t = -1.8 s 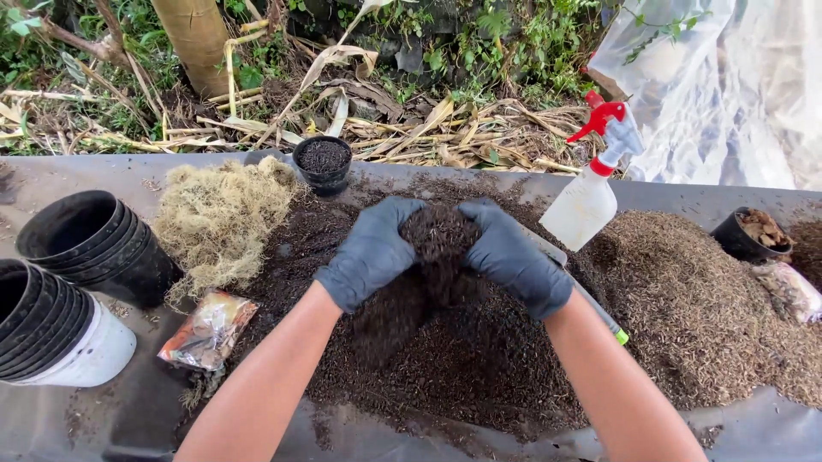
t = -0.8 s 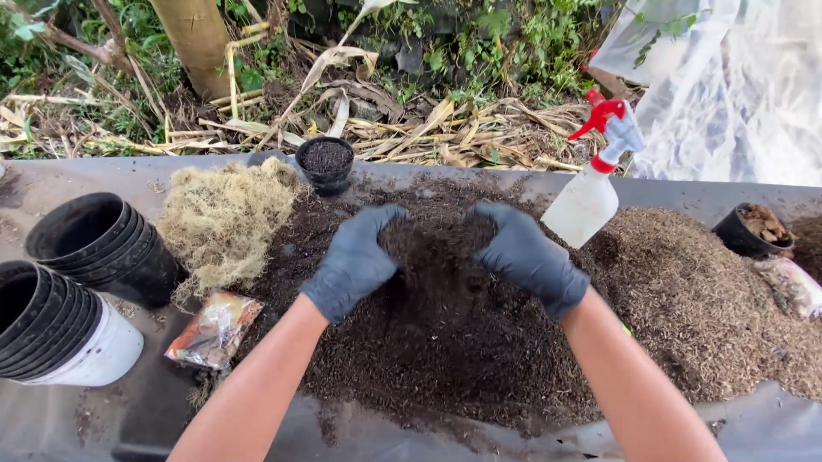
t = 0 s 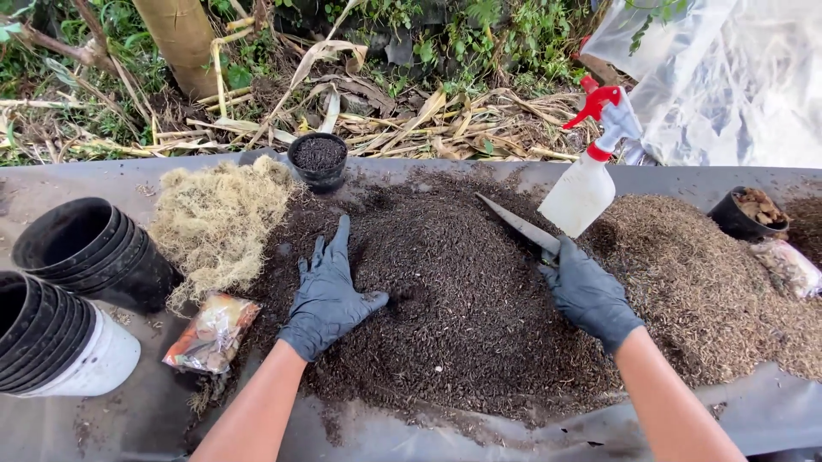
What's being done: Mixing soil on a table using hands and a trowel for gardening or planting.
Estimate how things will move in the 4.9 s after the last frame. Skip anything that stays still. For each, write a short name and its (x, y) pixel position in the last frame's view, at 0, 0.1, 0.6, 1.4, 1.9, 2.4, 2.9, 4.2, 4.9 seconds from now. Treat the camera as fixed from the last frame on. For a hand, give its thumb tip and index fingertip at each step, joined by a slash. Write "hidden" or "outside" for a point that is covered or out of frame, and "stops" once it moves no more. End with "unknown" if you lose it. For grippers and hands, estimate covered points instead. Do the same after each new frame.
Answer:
metal trowel with green-tipped handle: (552, 253) (549, 250) (537, 225) (479, 190) (464, 198) (532, 270) (574, 315) (527, 303) (600, 297)
left hand: (392, 289)/(348, 213) (388, 286)/(347, 210) (387, 268)/(339, 209) (372, 256)/(327, 204) (357, 254)/(326, 208) (401, 298)/(403, 247) (366, 257)/(364, 227) (345, 255)/(348, 231) (358, 262)/(348, 232)
right hand: (540, 271)/(553, 244) (545, 260)/(553, 240) (520, 228)/(540, 237) (470, 187)/(485, 193) (465, 214)/(457, 190) (537, 277)/(524, 253) (571, 335)/(563, 289) (519, 321)/(519, 283) (589, 307)/(596, 287)

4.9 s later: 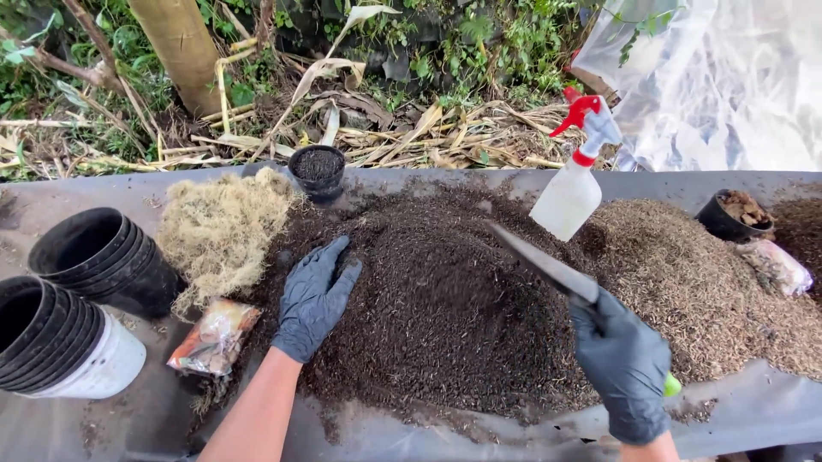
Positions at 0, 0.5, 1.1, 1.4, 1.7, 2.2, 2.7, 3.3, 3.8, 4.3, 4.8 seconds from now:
metal trowel with green-tipped handle: (588, 295) (606, 310) (527, 259) (549, 256) (556, 256) (570, 263) stops
pile of dark soil mix: (437, 302) (439, 299) (436, 302) (437, 301) (435, 299) (431, 299) (430, 294) (431, 294) (427, 294) (421, 300) (415, 296)
left hand: (356, 264)/(346, 237) (359, 261)/(351, 243) (444, 267)/(428, 218) (393, 282)/(401, 244) (396, 264)/(389, 228) (388, 266)/(396, 237) (386, 253)/(377, 225) (425, 267)/(417, 234) (380, 236)/(368, 208) (351, 238)/(353, 226) (390, 245)/(366, 200)
right hand: (578, 304)/(584, 286) (589, 315)/(604, 333) (518, 267)/(530, 256) (533, 258)/(545, 272) (547, 251)/(595, 242) (441, 273)/(429, 249) (461, 223)/(469, 216) (450, 277)/(435, 238) (443, 278)/(443, 230) (389, 199)/(395, 192) (370, 258)/(370, 221)

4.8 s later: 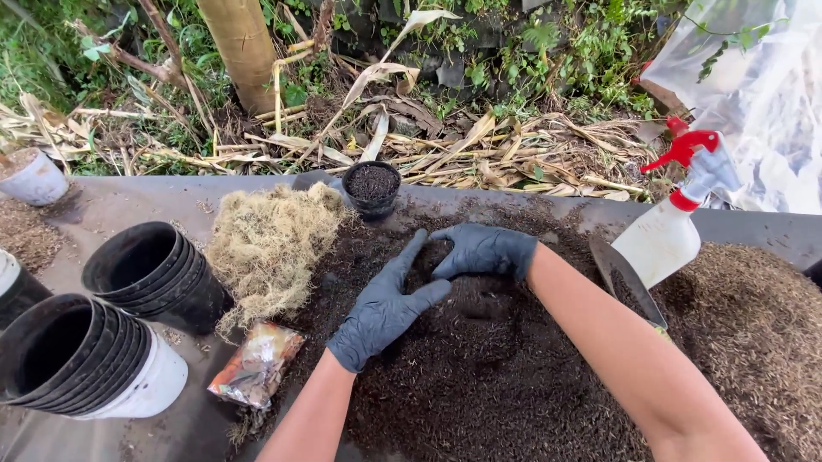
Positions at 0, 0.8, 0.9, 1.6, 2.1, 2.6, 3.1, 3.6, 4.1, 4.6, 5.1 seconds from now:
left hand: (450, 289)/(424, 232) (443, 318)/(453, 277) (425, 302)/(443, 277) (465, 346)/(437, 263) (444, 291)/(460, 239) (463, 348)/(461, 262) (429, 266)/(425, 252) (454, 296)/(442, 246) (479, 345)/(448, 248) (430, 273)/(414, 230) (473, 316)/(436, 237)
right hand: (422, 295)/(421, 248) (505, 326)/(488, 288) (507, 307)/(505, 276) (527, 309)/(534, 260) (503, 302)/(484, 245) (488, 345)/(469, 286) (547, 279)/(546, 266) (495, 306)/(512, 269) (490, 341)/(529, 273) (487, 216)/(487, 214) (444, 301)/(440, 252)

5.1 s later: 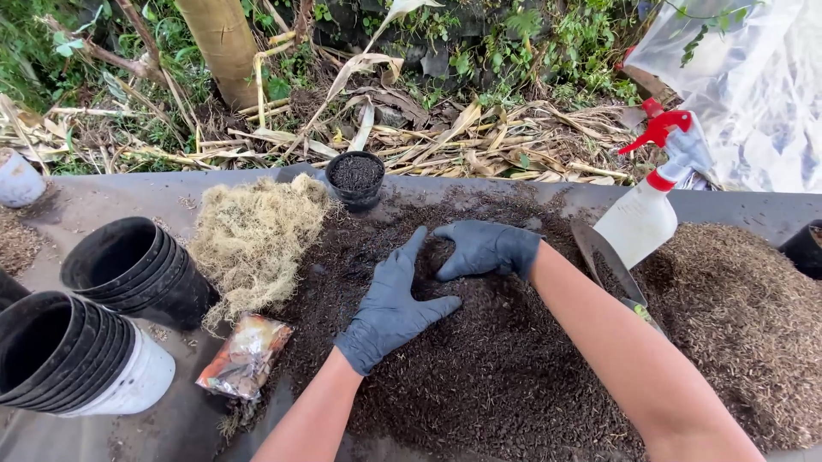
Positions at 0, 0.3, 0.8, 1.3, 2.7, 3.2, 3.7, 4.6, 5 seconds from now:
metal trowel with green-tipped handle: (632, 300) (632, 300) (632, 300) (632, 300) (632, 300) (632, 306) (577, 235) (525, 226) (493, 211)
left hand: (459, 301)/(421, 225) (438, 264)/(435, 230) (424, 261)/(406, 232) (449, 280)/(423, 214) (464, 310)/(476, 232) (394, 273)/(386, 235) (391, 265)/(383, 240) (387, 267)/(385, 249) (387, 264)/(380, 245)
right hand: (432, 288)/(426, 240) (448, 231)/(453, 191) (483, 270)/(490, 237) (494, 281)/(489, 232) (479, 292)/(488, 233) (630, 334)/(636, 331) (580, 251)/(589, 236) (538, 238)/(538, 222) (498, 213)/(499, 202)

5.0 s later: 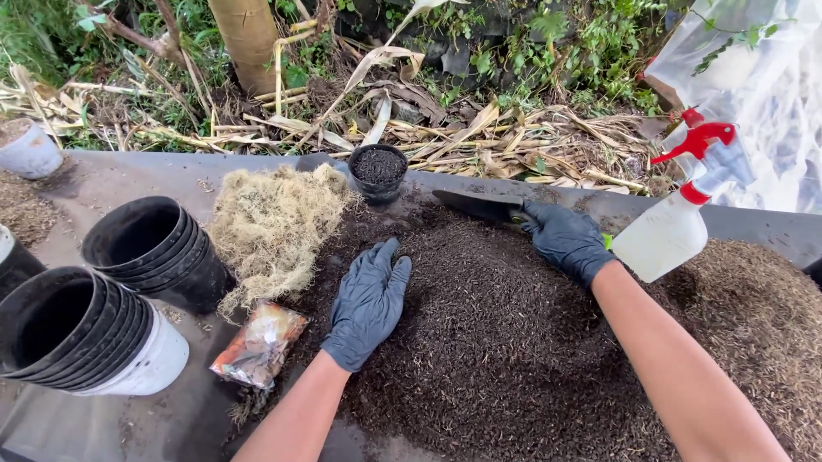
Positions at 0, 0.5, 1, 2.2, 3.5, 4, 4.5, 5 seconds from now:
metal trowel with green-tipped handle: (520, 214) (518, 228) (615, 315) (709, 390) (583, 227) (545, 245) (517, 216) (520, 239)
left hand: (408, 262)/(400, 241) (391, 247)/(379, 217) (457, 329)/(461, 269) (418, 273)/(424, 253) (418, 266)/(424, 249) (421, 260)/(421, 242) (405, 255)/(381, 221) (394, 257)/(384, 223)
right hand: (520, 216)/(521, 205) (526, 249)/(522, 229) (651, 331)/(605, 296) (719, 404)/(703, 401) (581, 240)/(583, 215) (541, 265)/(549, 249) (512, 229)/(514, 214) (521, 270)/(518, 245)

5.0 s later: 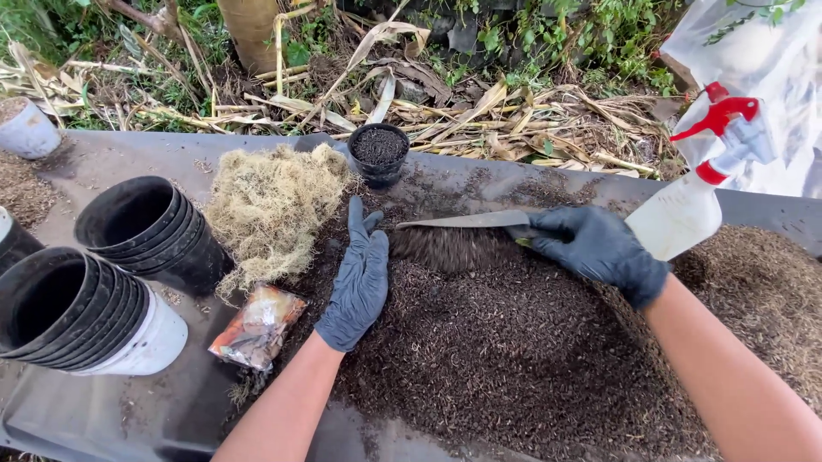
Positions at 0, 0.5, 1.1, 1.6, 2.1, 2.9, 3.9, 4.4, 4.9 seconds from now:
metal trowel with green-tipped handle: (523, 223) (639, 317) (654, 364) (632, 303) outside (558, 435) (680, 455) (671, 336) (738, 425)
pile of dark soil mix: (478, 323) (499, 323) (492, 328) (496, 326) (502, 323) (503, 322) (506, 318) (507, 321) (506, 328)
left hand: (393, 241)/(384, 207) (458, 305)/(467, 268) (412, 256)/(415, 227) (431, 269)/(431, 239) (430, 265)/(439, 233) (391, 238)/(427, 228) (440, 272)/(439, 232) (435, 268)/(427, 228) (399, 329)/(341, 273)
right hand: (523, 255)/(522, 230) (658, 349)/(649, 309) (656, 379)/(672, 369) (633, 322)/(635, 287) outside/(584, 451) (563, 452)/outside outside/(661, 426) (658, 348)/(673, 328) (742, 444)/(754, 459)

